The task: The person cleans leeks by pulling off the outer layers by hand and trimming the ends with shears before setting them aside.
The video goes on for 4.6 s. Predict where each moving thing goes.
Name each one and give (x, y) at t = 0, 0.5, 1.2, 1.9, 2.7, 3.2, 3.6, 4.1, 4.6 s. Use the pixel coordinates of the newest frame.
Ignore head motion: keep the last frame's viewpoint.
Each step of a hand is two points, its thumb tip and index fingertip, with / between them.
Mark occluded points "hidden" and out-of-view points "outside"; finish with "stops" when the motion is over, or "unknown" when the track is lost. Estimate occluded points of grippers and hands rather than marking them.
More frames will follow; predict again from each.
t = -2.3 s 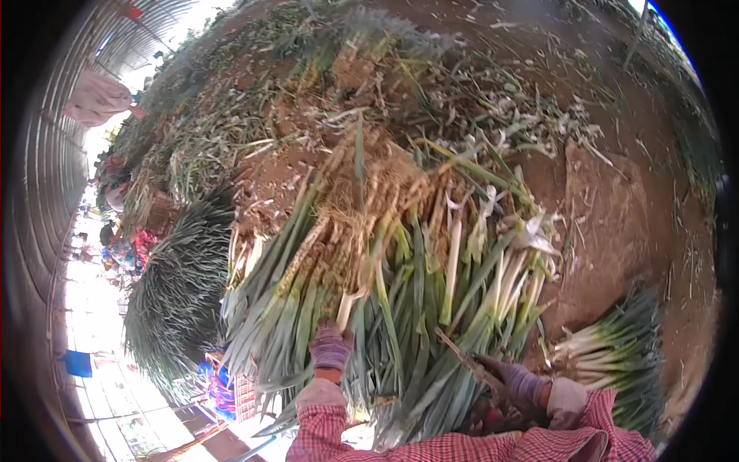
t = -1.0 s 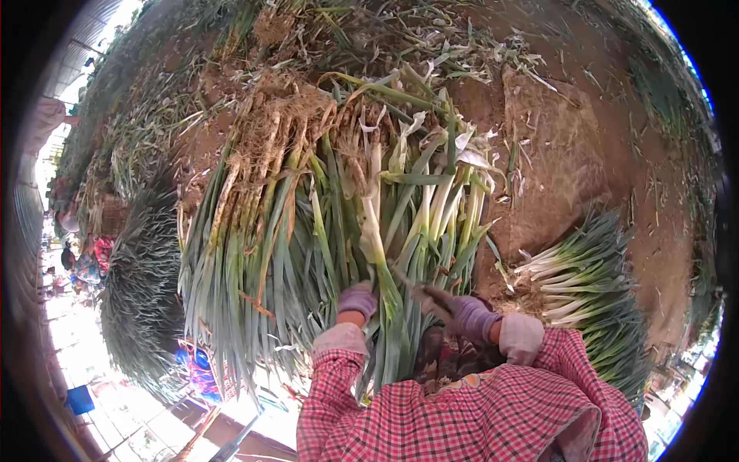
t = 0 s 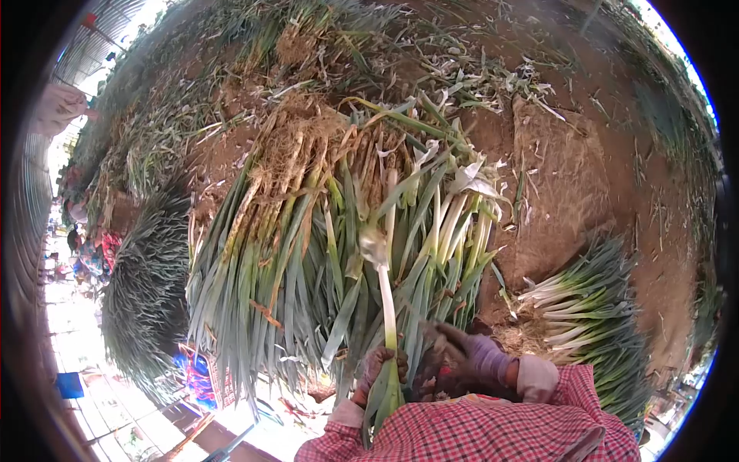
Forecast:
metal shears: (436, 337) (410, 282) (399, 308) (500, 305) (390, 290) (400, 304) (391, 305) (417, 320) (464, 278)
leek with long white stalk: (390, 333) (388, 335) (392, 330) (431, 240) (420, 236) stops
thick leek with broad leaves: hidden hidden hidden hidden (247, 263) (248, 256) (266, 256) (384, 264) (381, 252)
left hand: (391, 351)/(402, 336) (387, 355)/(398, 338) (390, 372)/(403, 367) (444, 305)/(423, 273) (264, 271)/(237, 256) (265, 276)/(246, 257) (278, 270)/(251, 254) (375, 282)/(369, 269) (347, 290)/(347, 268)
right hand: (446, 370)/(440, 325) (412, 301)/(414, 279) (418, 319)/(411, 289) (489, 320)/(496, 286) (403, 320)/(390, 276) (411, 326)/(401, 291) (401, 329)/(391, 293) (434, 340)/(426, 295) (445, 297)/(448, 266)

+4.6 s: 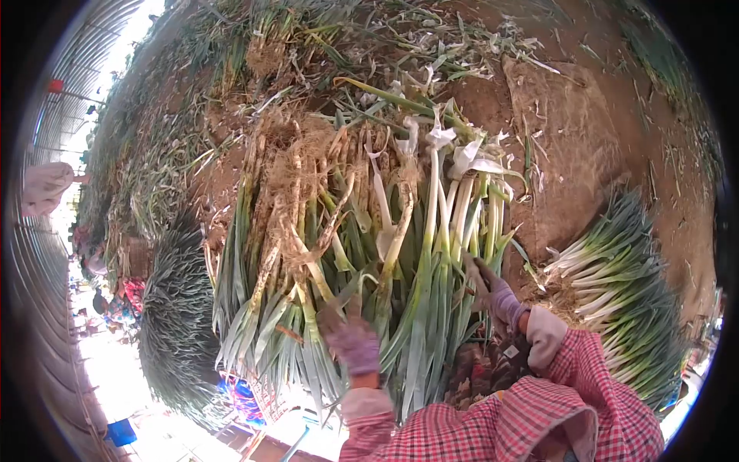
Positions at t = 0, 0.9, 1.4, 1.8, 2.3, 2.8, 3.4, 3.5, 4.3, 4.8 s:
metal shears: (478, 283) (483, 331) (498, 343) (479, 382) (454, 346) (434, 302) (442, 308) (432, 292) (491, 296) (436, 332)
thick leek with broad leaves: (387, 271) (263, 286) (434, 321) (421, 328) (412, 335) (402, 340) (404, 351) (401, 351) (403, 371) (318, 365)
left hand: (359, 317)/(354, 295) (304, 322)/(293, 303) (421, 349)/(422, 335) (380, 358)/(362, 339) (438, 368)/(421, 340) (431, 367)/(408, 338) (408, 360)/(415, 337) (408, 360)/(419, 341) (454, 346)/(428, 290) (402, 324)/(394, 311)
right hand: (461, 306)/(460, 271) (493, 350)/(483, 318) (507, 372)/(496, 328) (505, 414)/(488, 372) (464, 365)/(461, 331) (439, 315)/(439, 287) (451, 326)/(448, 297) (436, 301)/(435, 277) (477, 307)/(475, 271) (467, 364)/(441, 317)

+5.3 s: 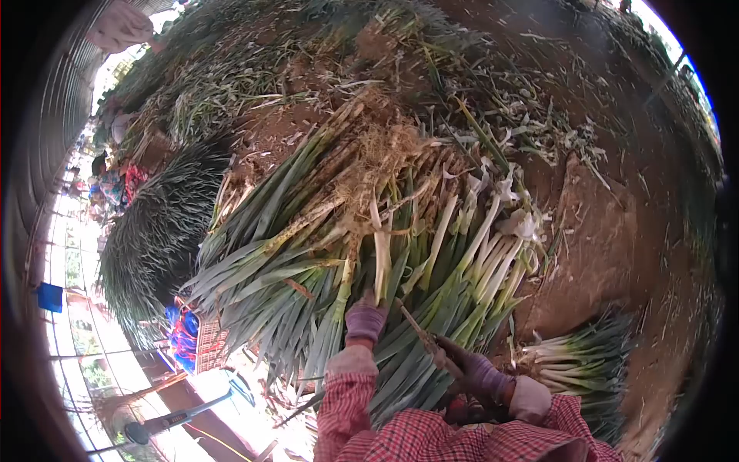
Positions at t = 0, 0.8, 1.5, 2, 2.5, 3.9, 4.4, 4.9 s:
metal shears: (434, 349) (439, 357) (422, 297) (457, 308) (465, 316) (483, 392) (474, 380) (483, 361)
slender curved leek: (380, 297) (408, 351) (406, 358) (432, 362) (472, 314) (473, 336) stops
medium straight leek: (343, 296) (343, 296) (343, 296) (343, 296) (343, 296) (455, 316) (451, 324) (469, 323)
left hand: (383, 297)/(368, 293) (415, 360)/(402, 344) (410, 367)/(399, 347) (434, 375)/(424, 347) (468, 354)/(466, 331) (418, 344)/(416, 323) (417, 339)/(418, 322) (438, 333)/(435, 331)
right hand: (448, 386)/(444, 335) (446, 377)/(448, 346) (420, 303)/(425, 283) (454, 312)/(463, 290) (464, 333)/(470, 304) (491, 418)/(491, 382) (482, 387)/(481, 365) (477, 404)/(487, 362)

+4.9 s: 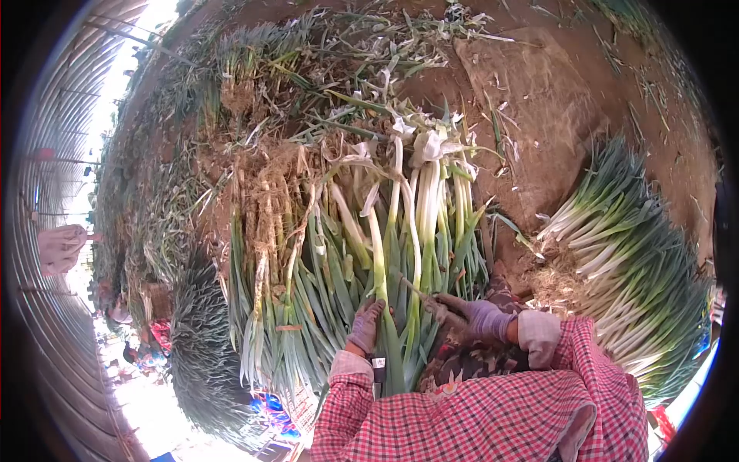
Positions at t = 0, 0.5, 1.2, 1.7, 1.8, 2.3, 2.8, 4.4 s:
metal shears: (430, 305) (416, 300) (411, 271) (408, 261) (407, 270) (413, 259) (413, 266) (467, 245)
medium straight leek: (381, 286) (378, 303) (395, 329) (398, 334) (398, 334) (387, 338) (390, 342) (397, 339)
left hand: (381, 303)/(386, 300) (373, 316)/(383, 315) (387, 336)/(399, 330) (391, 344)/(402, 343) (395, 344)/(403, 339) (398, 362)/(380, 342) (397, 367)/(388, 344) (396, 362)/(381, 347)
right hand: (449, 346)/(437, 302) (427, 314)/(423, 291) (412, 284)/(412, 262) (409, 274)/(411, 255) (408, 276)/(409, 257) (413, 264)/(418, 252) (409, 272)/(416, 253) (446, 252)/(451, 223)

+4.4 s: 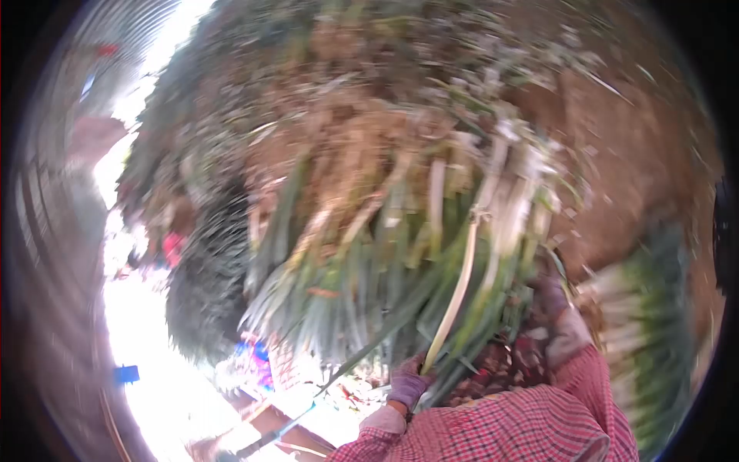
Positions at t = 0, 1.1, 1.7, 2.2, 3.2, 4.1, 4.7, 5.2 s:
metal shears: (543, 277) hidden (482, 306) (486, 352) (476, 314) (480, 350) (492, 319) (476, 275)
medium straight leek: (436, 344) hidden (484, 284) (484, 284) (484, 284) (484, 284) (484, 284) hidden
leek with long outer leaf: (293, 261) (289, 262) (403, 254) (450, 286) (443, 271) (450, 285) (450, 307) (449, 320)
left hand: (430, 369)/(419, 348) (296, 251)/(295, 257) (411, 232)/(416, 244) (449, 320)/(451, 309) (436, 281)/(425, 275) (451, 317)/(433, 302) (450, 340)/(441, 316) (448, 354)/(448, 340)
right hand: (523, 277)/(534, 249) (484, 319)/(488, 286) (489, 354)/(494, 294) (497, 375)/(504, 327) (490, 314)/(494, 280) (489, 378)/(494, 331) (497, 341)/(500, 313) (479, 285)/(484, 266)

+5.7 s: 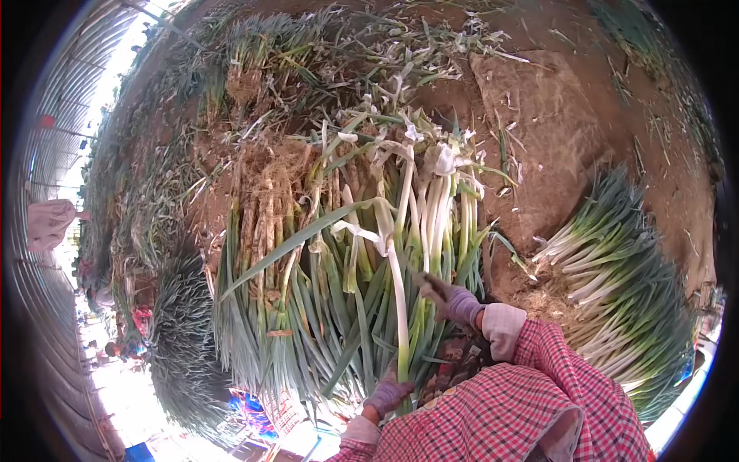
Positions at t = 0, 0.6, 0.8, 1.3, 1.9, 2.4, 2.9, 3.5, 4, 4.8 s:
metal shears: (427, 288) (445, 250) (467, 267) (484, 295) (393, 305) (401, 314) (442, 310) (437, 343) (425, 318) (400, 275)
leek with long outer leaf: (403, 352) (399, 360) (377, 317) (411, 262) stops
thin leek with dry leaf: (285, 283) (285, 283) (285, 283) (285, 283) (285, 283) (288, 284) (388, 287) (392, 301) (387, 314) (392, 329)
left hand: (412, 389)/(414, 378) (407, 391)/(385, 361) (387, 344)/(363, 310) (404, 290)/(394, 275) (289, 305)/(282, 297) (289, 301)/(277, 292) (394, 307)/(392, 300) (402, 312)/(389, 301) (397, 321)/(379, 302) (400, 342)/(384, 321)
right hand: (423, 303)/(425, 278) (438, 270)/(440, 242) (466, 272)/(467, 254) (481, 307)/(483, 276) (405, 316)/(395, 283) (409, 328)/(403, 301) (452, 347)/(448, 300) (453, 377)/(447, 328) (430, 327)/(431, 305) (415, 302)/(407, 261)

